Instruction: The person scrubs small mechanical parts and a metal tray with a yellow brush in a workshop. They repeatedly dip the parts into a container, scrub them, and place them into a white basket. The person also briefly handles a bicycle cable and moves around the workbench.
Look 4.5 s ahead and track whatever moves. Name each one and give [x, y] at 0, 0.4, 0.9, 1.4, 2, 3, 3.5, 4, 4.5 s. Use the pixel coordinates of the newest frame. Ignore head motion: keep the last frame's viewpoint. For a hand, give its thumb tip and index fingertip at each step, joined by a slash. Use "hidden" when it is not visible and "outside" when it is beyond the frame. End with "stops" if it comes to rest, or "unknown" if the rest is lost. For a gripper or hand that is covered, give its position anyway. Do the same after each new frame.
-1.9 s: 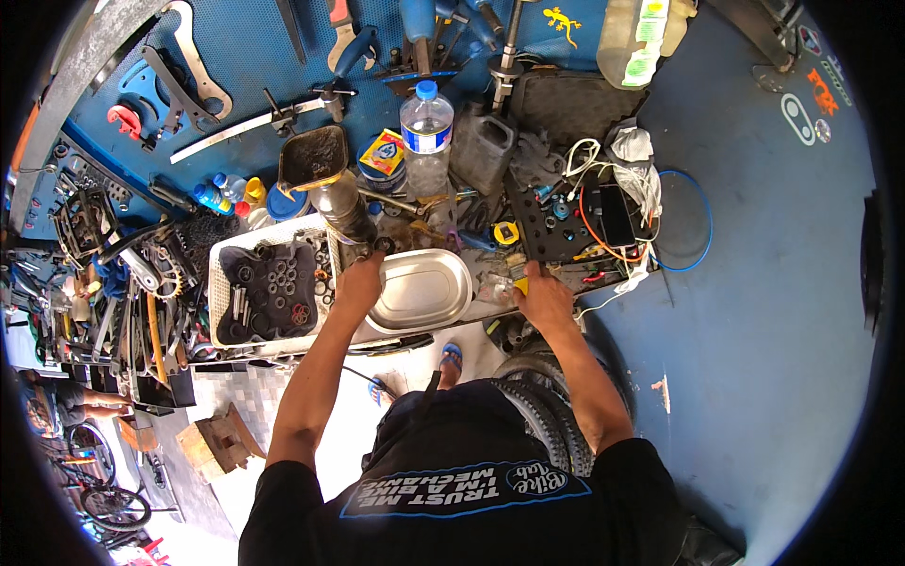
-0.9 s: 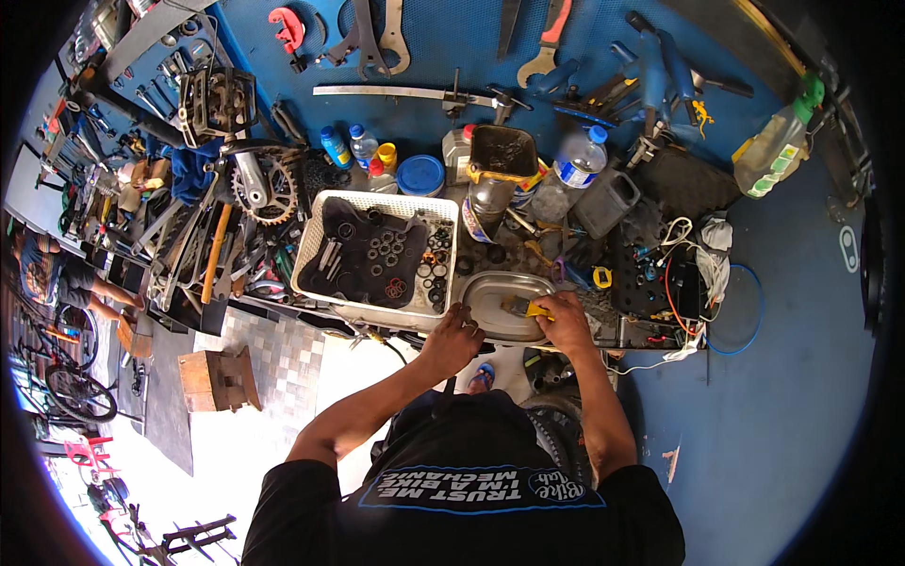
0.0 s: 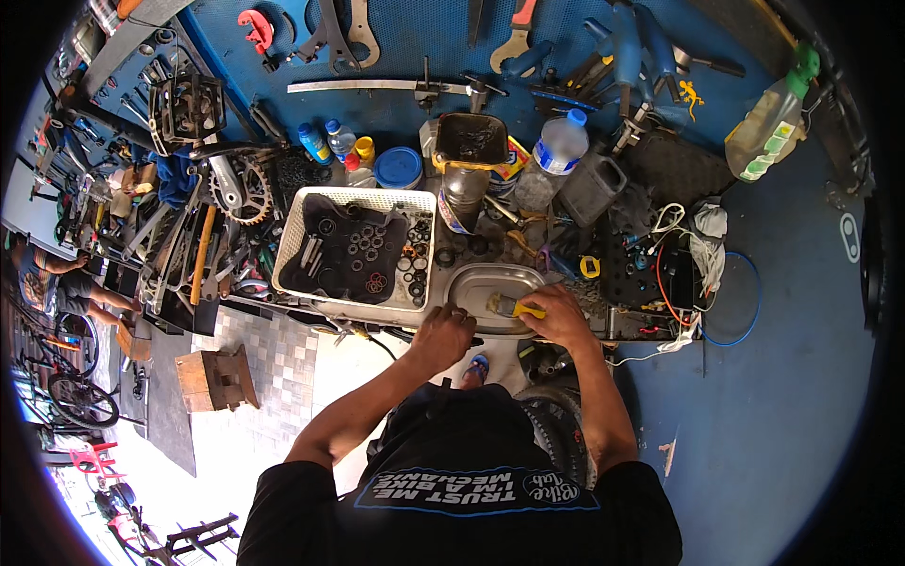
dark grey plastic jug: [593, 188] [593, 188] [593, 188] [588, 186] [596, 193] [562, 282] [549, 285] stops
black round bearing cup: [445, 256] [457, 244] [466, 286] [471, 298] stops
black round bearing cup: [478, 243] [477, 245] [514, 287] [515, 289] [515, 289] hidden hidden hidden hidden
left hand: [462, 331]/[463, 322] [442, 258]/[436, 233] [455, 290]/[445, 273] [449, 263]/[452, 247] [468, 274]/[467, 264] [529, 288]/[539, 261] [484, 297]/[475, 274] [462, 331]/[456, 315] [461, 338]/[457, 321]
right hand: [525, 315]/[523, 297] [473, 257]/[480, 234] [510, 297]/[512, 274] [607, 183]/[625, 171] [617, 174]/[632, 179] [555, 277]/[573, 259] [543, 283]/[563, 260] [534, 286]/[554, 263] [534, 288]/[553, 264]

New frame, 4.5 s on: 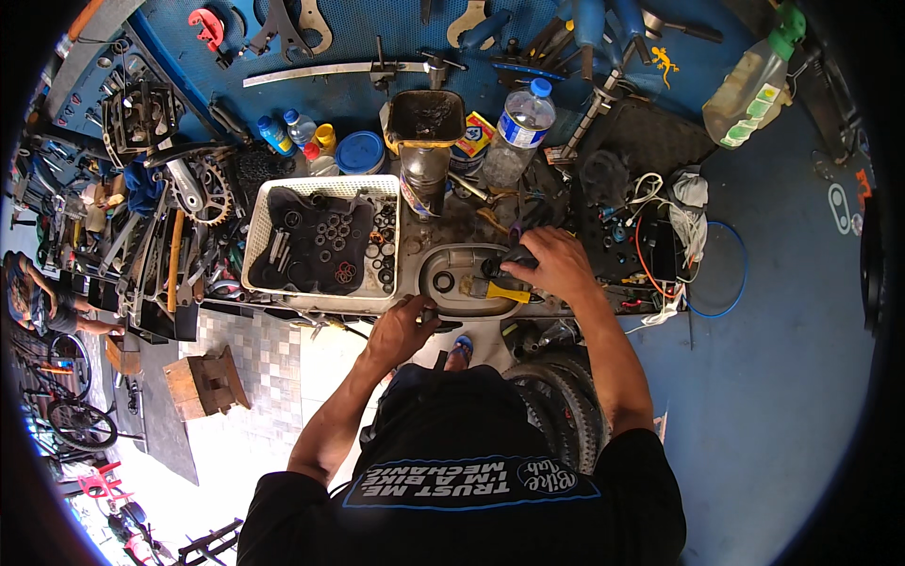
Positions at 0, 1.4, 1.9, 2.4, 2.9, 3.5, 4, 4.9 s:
dark grey plastic jug: [520, 263] [523, 263] [534, 260] [540, 270] [547, 276] [556, 283] [553, 279] [562, 155]
left hand: [436, 323]/[430, 306] [433, 324]/[429, 306] [465, 294]/[465, 265] [497, 268]/[485, 249] [496, 274]/[488, 272] [506, 292]/[500, 271] [497, 285]/[490, 252] [480, 210]/[471, 205]
right hand: [507, 267]/[525, 241] [509, 267]/[525, 243] [521, 261]/[544, 240] [527, 271]/[552, 255] [520, 290]/[543, 272] [521, 294]/[546, 280] [523, 288]/[548, 275] [573, 145]/[584, 146]

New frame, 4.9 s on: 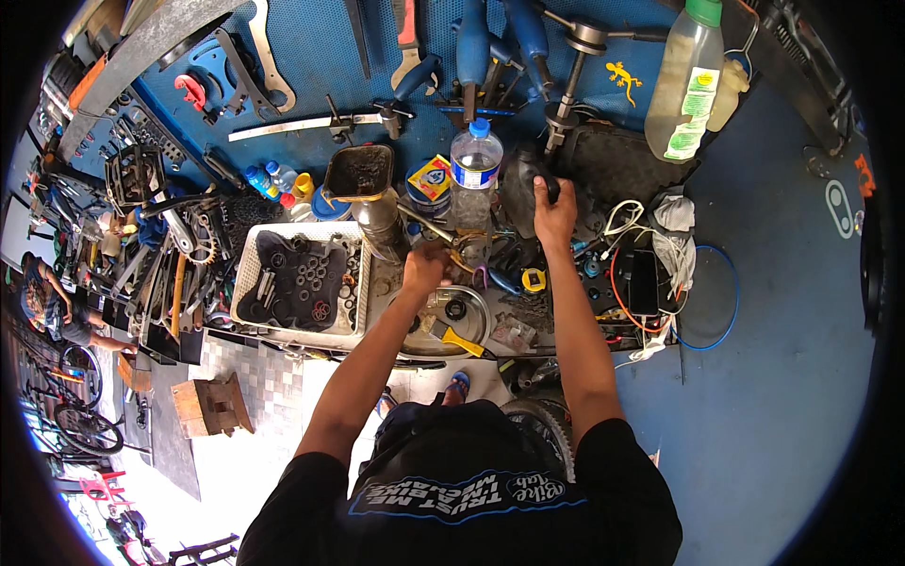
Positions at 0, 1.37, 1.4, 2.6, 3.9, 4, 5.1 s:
yellow-handled brush: [457, 338] [461, 329] [457, 326] [477, 327] [471, 332] [464, 329] [480, 316]
left hand: [449, 251]/[444, 246] [399, 325]/[397, 317] [396, 327]/[394, 318] [380, 316]/[385, 299] [394, 302]/[401, 291] [395, 305]/[399, 293] [384, 340]/[384, 331]
right hand: [537, 180]/[550, 179] [484, 342]/[490, 325] [483, 339]/[490, 322] [468, 327]/[473, 319] [455, 319]/[460, 312] [454, 320]/[459, 313] [455, 311]/[460, 319]

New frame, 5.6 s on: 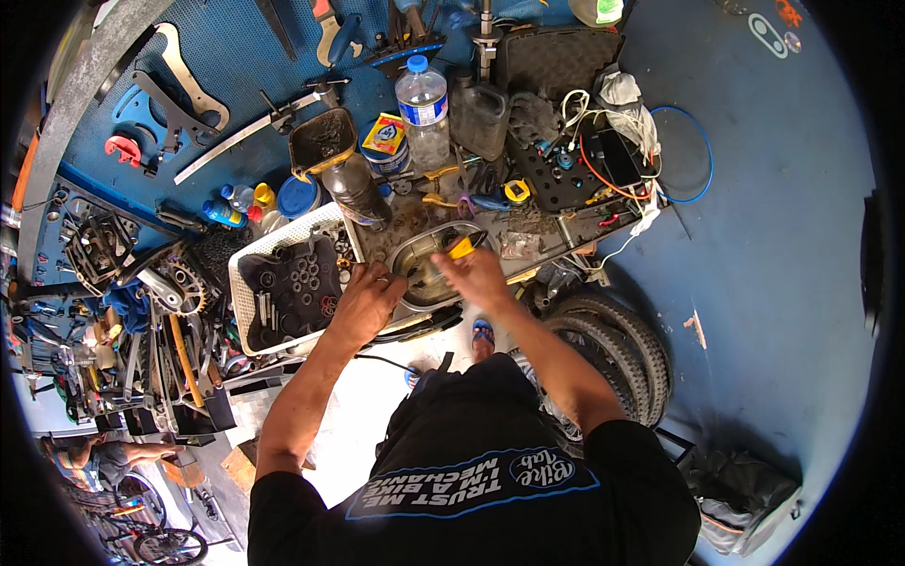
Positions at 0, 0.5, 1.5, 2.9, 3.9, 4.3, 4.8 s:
yellow-handled brush: [460, 249] [464, 248] [474, 241] [485, 235] [468, 248] [493, 232] [483, 232]
left hand: [393, 297]/[399, 290] [394, 296]/[400, 287] [389, 284]/[386, 287] [396, 304]/[395, 293] [399, 290]/[396, 264] [390, 294]/[394, 278] [392, 297]/[396, 282]
right hand: [434, 257]/[446, 274] [436, 256]/[449, 275] [464, 252]/[466, 246] [474, 243]/[480, 240] [442, 262]/[448, 259] [480, 239]/[485, 243] [469, 246]/[475, 240]

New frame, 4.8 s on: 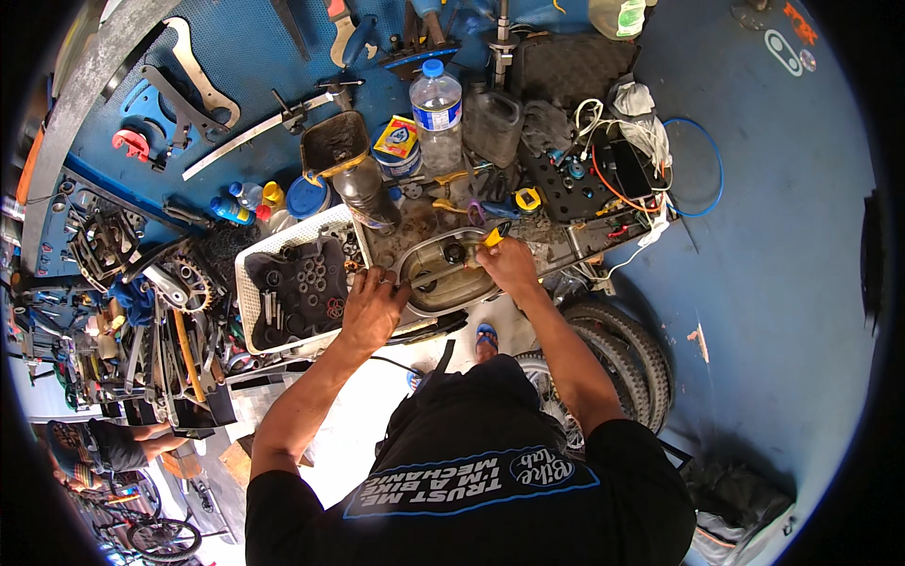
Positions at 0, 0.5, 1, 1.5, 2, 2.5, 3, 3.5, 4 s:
yellow-handled brush: [492, 239] [489, 245] [494, 239] [505, 236] [540, 241] [542, 241] [540, 244] [547, 247] [539, 246]
long metal axle rod: [437, 276] [433, 277] [433, 276] [431, 273] [447, 287] [307, 336] hidden hidden hidden
left hand: [399, 301]/[404, 287] [401, 302]/[405, 284] [401, 304]/[404, 284] [406, 293]/[398, 278] [425, 306]/[416, 292] [329, 343]/[322, 333] [259, 325]/[252, 326] [275, 334]/[262, 324] [269, 321]/[254, 317]
right hand: [478, 252]/[484, 246] [475, 253]/[478, 251] [480, 251]/[483, 245] [492, 244]/[502, 249] [528, 249]/[531, 242] [532, 250]/[538, 249] [525, 251]/[535, 254] [532, 254]/[538, 247] [526, 253]/[528, 240]

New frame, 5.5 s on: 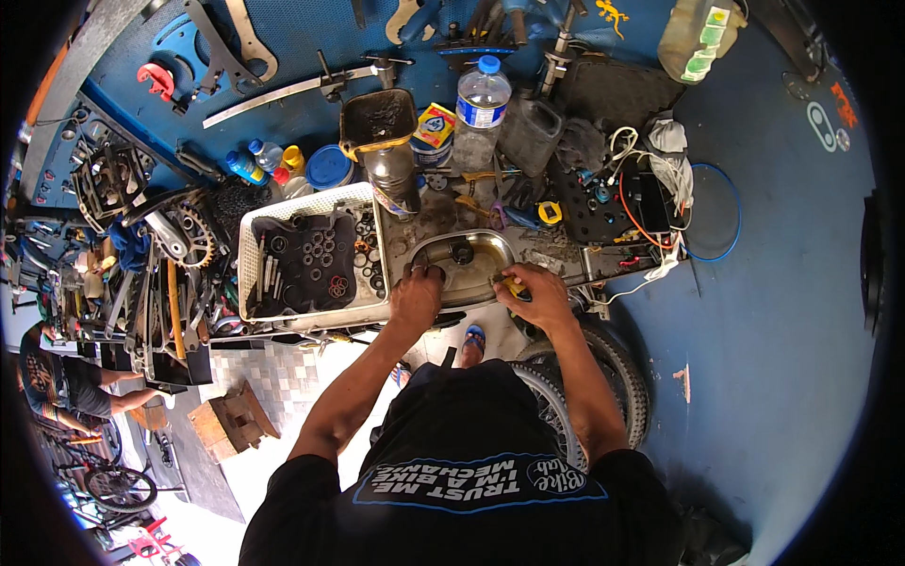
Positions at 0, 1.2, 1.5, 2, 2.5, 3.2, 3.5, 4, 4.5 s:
yellow-handled brush: [513, 287] [505, 279] [502, 283] [507, 277] [515, 277] [505, 282] [493, 303] [514, 273] [511, 260]
left hand: [436, 284]/[433, 275] [441, 260]/[447, 261] [426, 262]/[440, 260] [446, 264]/[454, 266] [429, 259]/[448, 260] [420, 254]/[449, 253] [419, 255]/[446, 253] [428, 256]/[448, 259] [429, 260]/[443, 262]
right hand: [499, 291]/[508, 276] [485, 269]/[485, 267] [488, 278]/[490, 268] [482, 271]/[484, 275] [495, 273]/[502, 266] [483, 278]/[485, 278] [478, 289]/[482, 288] [493, 267]/[495, 256] [490, 253]/[491, 261]

